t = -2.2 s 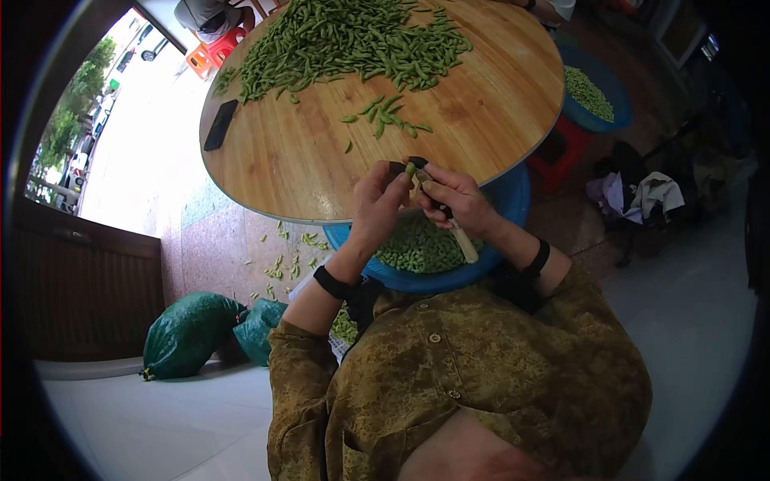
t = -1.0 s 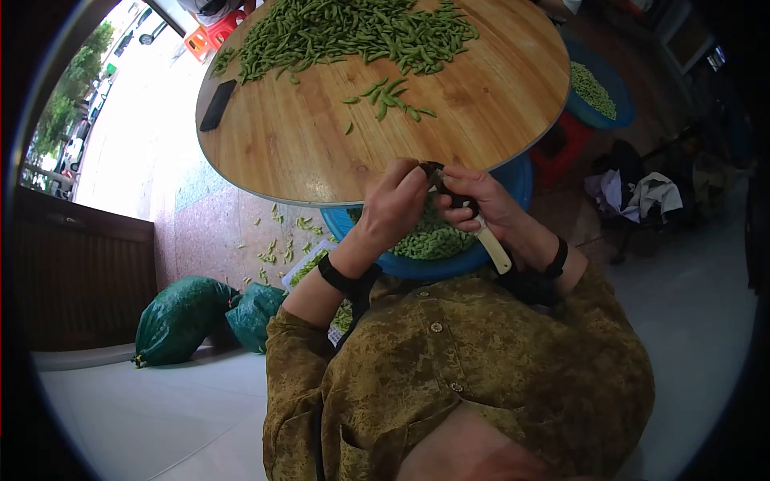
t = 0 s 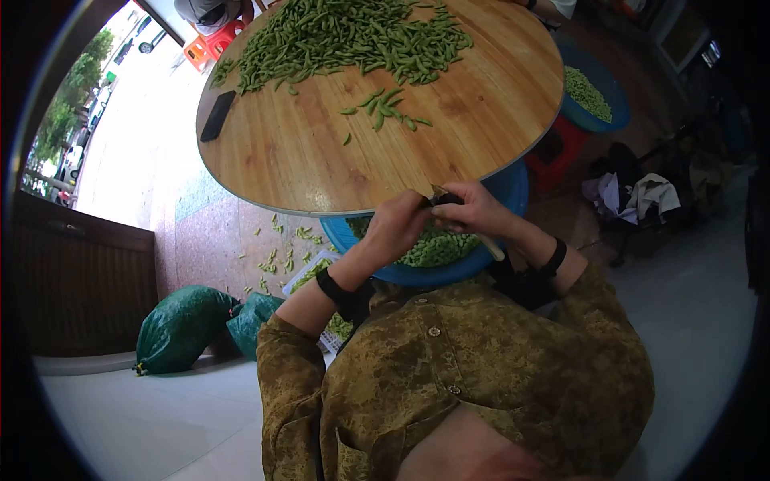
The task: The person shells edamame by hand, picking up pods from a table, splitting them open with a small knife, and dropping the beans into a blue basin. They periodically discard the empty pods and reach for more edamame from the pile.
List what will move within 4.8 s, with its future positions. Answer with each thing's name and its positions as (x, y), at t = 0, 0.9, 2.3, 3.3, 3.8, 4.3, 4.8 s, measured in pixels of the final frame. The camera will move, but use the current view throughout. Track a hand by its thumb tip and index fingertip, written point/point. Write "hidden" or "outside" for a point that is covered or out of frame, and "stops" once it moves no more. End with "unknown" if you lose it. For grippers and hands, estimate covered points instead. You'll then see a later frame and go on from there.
small knife with cream handle: (474, 231) (419, 185) (462, 218) (476, 228) (479, 233) (471, 235) (460, 215)
green edamame pod: (431, 202) (397, 177) (414, 165) (434, 198) (423, 208) hidden hidden
green edamame pod: (346, 138) (346, 138) (346, 138) (346, 138) (346, 138) (346, 139) (388, 148)
left hand: (427, 212)/(422, 203) (397, 180)/(396, 166) (408, 174)/(409, 170) (425, 200)/(429, 197) (411, 218)/(411, 215) (338, 138)/(334, 134) (384, 153)/(381, 152)
right hand: (437, 210)/(436, 211) (407, 192)/(418, 170) (434, 179)/(419, 184) (443, 196)/(439, 197) (442, 218)/(435, 211) (426, 212)/(423, 212) (433, 178)/(417, 169)

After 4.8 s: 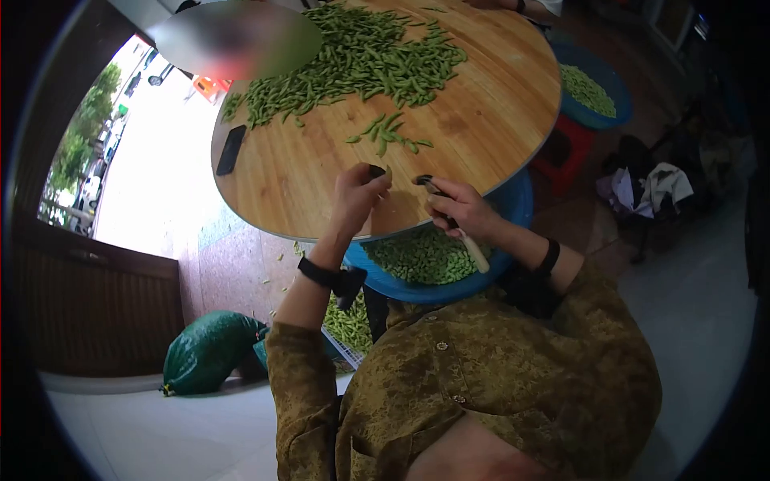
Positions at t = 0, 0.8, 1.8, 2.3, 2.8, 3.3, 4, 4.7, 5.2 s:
small knife with cream handle: (461, 233) (458, 235) (485, 240) (481, 244) (448, 234) (454, 238) (485, 244) (487, 246) (491, 241)
green edamame pod: (389, 174) (412, 188) hidden hidden hidden hidden hidden hidden hidden
green edamame pod: (354, 139) (354, 139) (354, 139) (352, 136) (408, 190) (407, 194) (434, 209) hidden hidden
left hand: (386, 179)/(384, 178) (408, 194)/(411, 191) (328, 262)/(330, 258) (352, 137)/(349, 133) (400, 192)/(399, 191) (405, 202)/(405, 199) (427, 213)/(428, 211) (349, 123)/(348, 118) (308, 209)/(305, 209)
right hand: (431, 200)/(417, 192) (429, 202)/(409, 190) (449, 234)/(447, 226) (444, 221)/(440, 224) (421, 198)/(407, 193) (424, 208)/(402, 190) (439, 222)/(436, 209) (439, 238)/(442, 233) (449, 221)/(448, 223)

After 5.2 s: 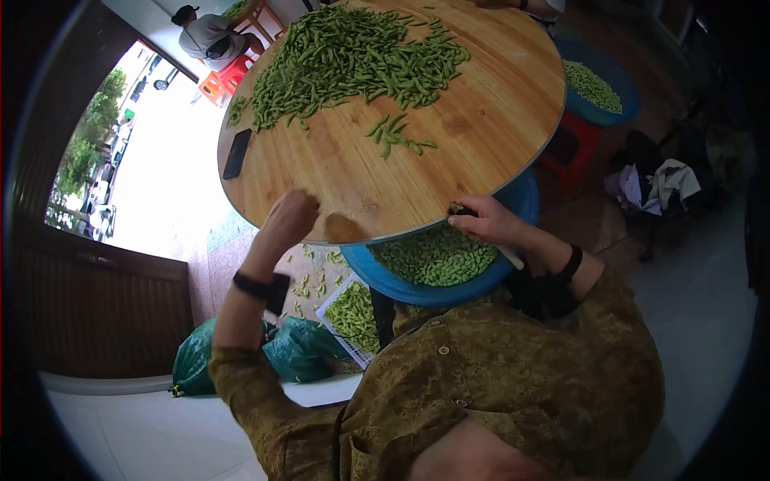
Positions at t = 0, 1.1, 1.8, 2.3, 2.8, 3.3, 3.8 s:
small knife with cream handle: (496, 243) (461, 236) (468, 242) (464, 242) (442, 206) (444, 226) (478, 230)
green edamame pod: (386, 149) (416, 190) (419, 189) (421, 188) (427, 204) hidden hidden
left hand: (313, 213)/(310, 212) (411, 197)/(413, 198) (409, 195)/(415, 196) (408, 191)/(412, 197) (422, 215)/(424, 213) (380, 270)/(375, 268) (386, 137)/(386, 131)
right hand: (453, 223)/(452, 224) (434, 196)/(417, 199) (440, 194)/(423, 197) (439, 195)/(424, 196) (434, 213)/(437, 198) (442, 236)/(444, 221) (445, 229)/(447, 220)

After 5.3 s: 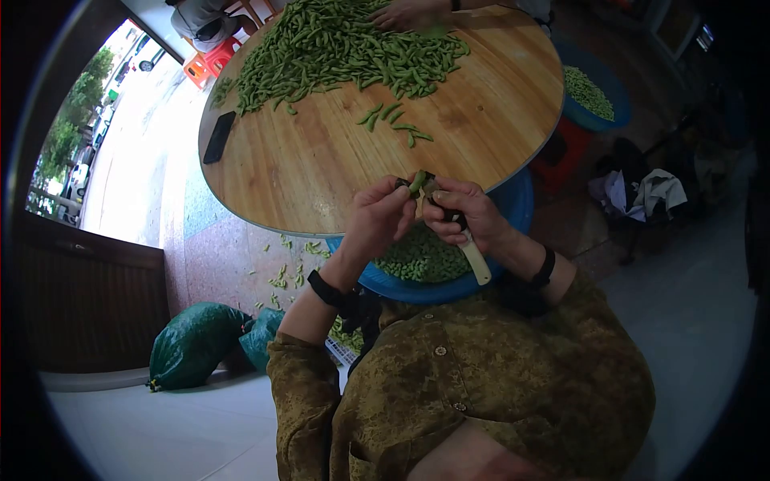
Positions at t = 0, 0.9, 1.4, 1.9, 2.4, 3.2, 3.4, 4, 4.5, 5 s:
small knife with cream handle: (462, 237) (471, 242) (435, 208) (441, 230) (478, 233) (457, 241) (457, 241) (469, 243) stops
green edamame pod: (416, 184) (428, 193) (423, 210) hidden hidden hidden hidden hidden hidden hidden
green edamame pod: (373, 121) (373, 121) (373, 121) (373, 121) (369, 117) (404, 187) (408, 186) (415, 194) (427, 196) (429, 208)
left hand: (401, 188)/(410, 191) (411, 195)/(417, 198) (419, 217)/(418, 214) (341, 282)/(341, 276) (371, 125)/(364, 121) (397, 194)/(405, 188) (397, 194)/(402, 182) (412, 203)/(401, 190) (414, 195)/(414, 205) (432, 215)/(419, 211)
right hand: (440, 193)/(418, 185) (431, 199)/(432, 196) (430, 221)/(434, 203) (434, 240)/(440, 224) (443, 207)/(445, 207) (429, 204)/(405, 189) (430, 205)/(407, 188) (439, 201)/(417, 191) (438, 200)/(434, 206) (438, 206)/(440, 213)

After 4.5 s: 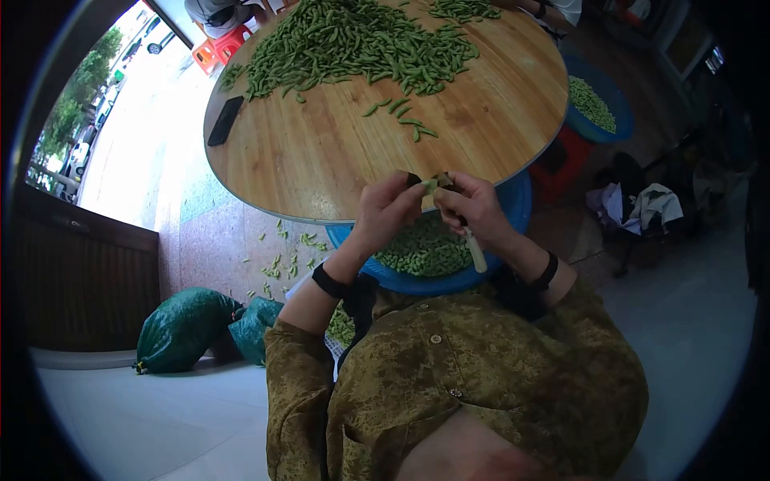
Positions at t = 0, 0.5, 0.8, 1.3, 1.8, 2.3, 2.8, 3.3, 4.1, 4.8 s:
small knife with cream handle: (467, 232) (467, 235) (466, 236) (451, 208) (491, 228) (478, 236) (467, 243) (471, 234) (453, 229) (463, 231)
green edamame pod: (431, 186) (432, 198) (437, 200) (444, 204) (451, 206) (438, 215) hidden hidden hidden hidden
green edamame pod: (371, 111) (371, 111) (371, 111) (371, 111) (371, 111) (371, 111) (371, 111) (371, 108) (412, 175) (417, 176)
left hand: (418, 185)/(417, 195) (434, 205)/(422, 201) (433, 205)/(425, 198) (433, 215)/(434, 203) (432, 216)/(435, 217) (433, 219)/(437, 213) (388, 239)/(384, 235) (369, 106)/(361, 104) (404, 182)/(409, 185) (407, 177)/(413, 181)
right hand: (441, 191)/(436, 196) (440, 197)/(442, 204) (442, 200)/(442, 202) (441, 217)/(446, 213) (462, 196)/(466, 203) (443, 214)/(451, 213) (431, 217)/(429, 216) (442, 205)/(430, 202) (429, 190)/(420, 191) (440, 187)/(418, 177)

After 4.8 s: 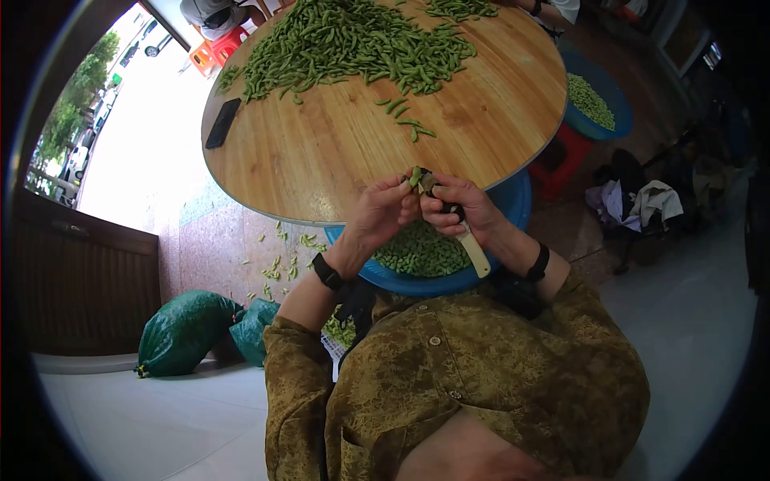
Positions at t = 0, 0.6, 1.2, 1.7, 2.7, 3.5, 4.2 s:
small knife with cream handle: (462, 232) (458, 232) (428, 198) (433, 209) (451, 229) (462, 235) (445, 185)
green edamame pod: (415, 177) (413, 178) (420, 207) hidden hidden hidden hidden
green edamame pod: (395, 105) (395, 105) (395, 105) (395, 105) (408, 168) (415, 178) (418, 179)
left hand: (405, 178)/(411, 182) (405, 179)/(408, 191) (421, 213)/(417, 221) (354, 185)/(354, 182) (397, 181)/(401, 185) (398, 185)/(409, 179) (410, 193)/(415, 200)
right hand: (439, 188)/(416, 177) (436, 191)/(422, 188) (429, 210)/(431, 193) (429, 221)/(436, 209) (428, 188)/(406, 177) (437, 184)/(418, 181) (427, 190)/(430, 175)

